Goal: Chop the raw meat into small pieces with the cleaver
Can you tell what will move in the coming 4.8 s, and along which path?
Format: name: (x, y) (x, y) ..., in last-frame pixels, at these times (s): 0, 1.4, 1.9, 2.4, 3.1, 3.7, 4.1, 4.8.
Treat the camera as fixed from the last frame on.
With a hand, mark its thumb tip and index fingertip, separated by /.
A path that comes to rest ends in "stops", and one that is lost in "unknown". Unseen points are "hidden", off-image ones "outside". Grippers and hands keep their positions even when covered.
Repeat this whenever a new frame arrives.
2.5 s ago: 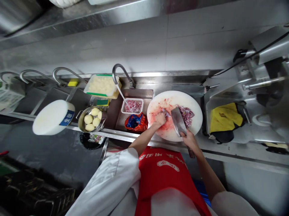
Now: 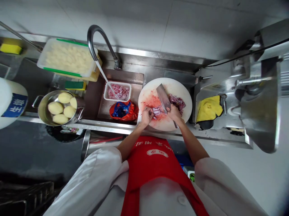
steel cleaver: (164, 99) (155, 104) (159, 105) (156, 93) (167, 113) (158, 103) (170, 105) (170, 84)
long piece of raw meat: (156, 112) (152, 110) (153, 112) (153, 113) (154, 111) (146, 111) (157, 107) (157, 109)
left hand: (151, 113)/(152, 112) (151, 120)/(152, 120) (148, 111)/(149, 111) (148, 115)/(148, 116) (153, 108)/(153, 109) (144, 106)/(144, 108) (152, 109)/(150, 110) (148, 114)/(147, 117)
right hand: (168, 109)/(169, 108) (163, 117)/(163, 115) (163, 118)/(164, 116) (160, 109)/(162, 108) (173, 123)/(173, 123) (163, 113)/(164, 112) (173, 116)/(174, 115) (169, 106)/(172, 105)

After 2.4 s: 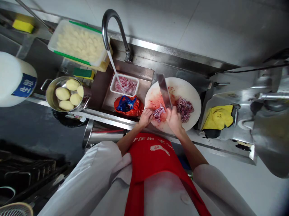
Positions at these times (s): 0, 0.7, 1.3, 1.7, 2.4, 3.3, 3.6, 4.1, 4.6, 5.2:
steel cleaver: (165, 93) (173, 115) (166, 104) (178, 108) (182, 86) (158, 105) (176, 105) (194, 124) (180, 121) (175, 121)
long piece of raw meat: (158, 113) (161, 112) (152, 111) (164, 109) (163, 110) (155, 113) (162, 110) (161, 111) (162, 113) (163, 114)
left hand: (153, 114)/(153, 116) (159, 108)/(159, 110) (151, 105)/(150, 108) (159, 110)/(157, 110) (153, 113)/(152, 116) (152, 116)/(152, 115) (158, 114)/(160, 116) (161, 110)/(163, 108) (165, 115)/(164, 110) (163, 113)/(164, 113)
right hand: (167, 111)/(169, 110) (178, 127)/(178, 126) (169, 115)/(170, 114) (179, 120)/(180, 118) (177, 109)/(180, 108) (160, 118)/(161, 117) (175, 120)/(176, 119) (189, 137)/(188, 136) (180, 135)/(180, 135) (174, 135)/(174, 135)

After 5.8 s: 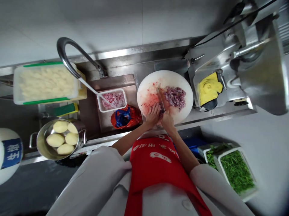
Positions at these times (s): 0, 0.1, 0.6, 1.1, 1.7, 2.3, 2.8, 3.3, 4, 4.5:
steel cleaver: (161, 100) (161, 101) (164, 99) (158, 93) (160, 104) (189, 100) (193, 109) (188, 108) (198, 117) (175, 111)
long piece of raw meat: (160, 112) (161, 112) (159, 111) (159, 110) (159, 114) (166, 110) hidden hidden hidden hidden
small piece of raw meat: hidden hidden hidden hidden hidden hidden hidden hidden (169, 101) (161, 106)
left hand: (160, 115)/(160, 107) (160, 115)/(160, 107) (154, 110)/(149, 101) (159, 116)/(159, 108) (157, 116)/(159, 115) (172, 114)/(167, 104) (161, 118)/(161, 118) (118, 96)/(114, 96) (166, 106)/(169, 108) (162, 110)/(162, 107)
right hand: (163, 116)/(163, 113) (163, 115)/(164, 112) (167, 113)/(168, 110) (161, 107)/(162, 105) (166, 116)/(165, 115) (186, 116)/(187, 116) (190, 123)/(191, 123) (186, 123)/(188, 124) (194, 130)/(193, 131) (179, 125)/(178, 126)

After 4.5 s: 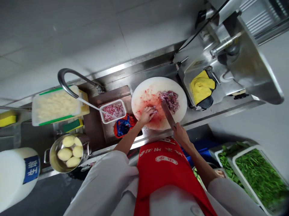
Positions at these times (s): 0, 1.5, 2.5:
steel cleaver: (168, 114) (157, 113) (151, 105)
right hand: (174, 128)/(173, 128) (160, 123)/(162, 118) (154, 117)/(156, 115)

